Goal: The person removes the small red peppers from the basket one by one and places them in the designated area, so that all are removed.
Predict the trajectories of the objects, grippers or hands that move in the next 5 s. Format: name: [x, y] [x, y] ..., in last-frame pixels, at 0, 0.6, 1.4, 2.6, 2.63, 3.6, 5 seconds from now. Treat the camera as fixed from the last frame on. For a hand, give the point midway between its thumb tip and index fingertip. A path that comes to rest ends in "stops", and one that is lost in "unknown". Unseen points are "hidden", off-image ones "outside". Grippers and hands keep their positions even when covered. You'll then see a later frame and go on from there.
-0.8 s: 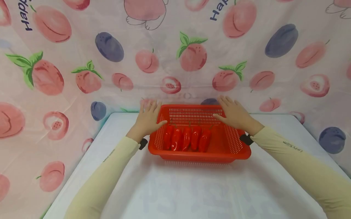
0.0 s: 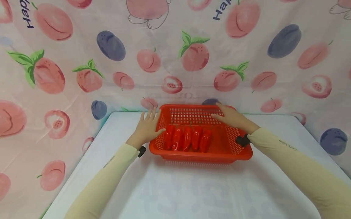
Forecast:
small red pepper: [206, 141] [206, 141] [206, 141] [206, 141] [206, 141] [203, 135] [205, 123]
right hand: [214, 109] [216, 114] [213, 127] [207, 135] [206, 135] [205, 131] [207, 117]

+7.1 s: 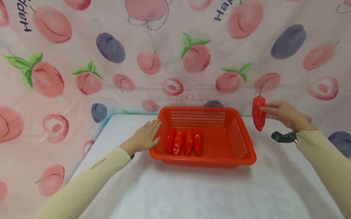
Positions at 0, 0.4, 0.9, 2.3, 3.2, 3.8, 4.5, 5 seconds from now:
small red pepper: [259, 113] [262, 120] [259, 132] [262, 140] [260, 138] stops
right hand: [260, 107] [262, 115] [262, 126] [265, 137] [269, 134] [271, 129] [268, 117] [251, 109]

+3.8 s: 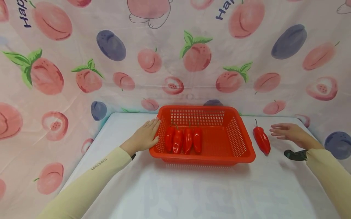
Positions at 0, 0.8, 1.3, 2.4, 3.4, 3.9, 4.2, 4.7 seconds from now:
right hand: [270, 128] [268, 117] [251, 109] [209, 123] [204, 130] [203, 134] [201, 134] [200, 133]

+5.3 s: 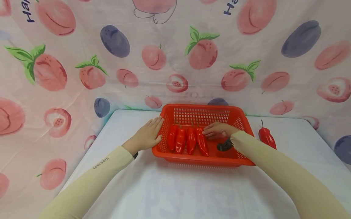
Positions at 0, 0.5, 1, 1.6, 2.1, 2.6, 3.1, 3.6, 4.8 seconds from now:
small red pepper: [202, 141] [202, 142] [202, 142] [202, 140] [202, 132] [204, 122] [210, 111] [217, 106] [256, 112]
right hand: [204, 131] [203, 133] [202, 136] [202, 131] [204, 121] [208, 111] [215, 103] [221, 98] [260, 101]

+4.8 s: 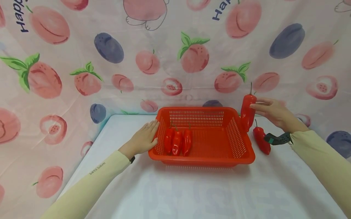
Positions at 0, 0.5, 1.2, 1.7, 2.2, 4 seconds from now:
small red pepper: [248, 112] [264, 116] [273, 125] [279, 131] [277, 137] [277, 139]
right hand: [252, 102] [267, 106] unknown

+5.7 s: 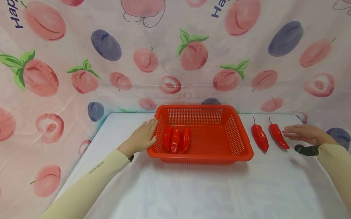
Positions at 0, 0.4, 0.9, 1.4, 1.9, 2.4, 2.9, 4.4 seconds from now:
right hand: [284, 128] [277, 121] [264, 113] [243, 110] [225, 113] [212, 115] [200, 116] [192, 126]

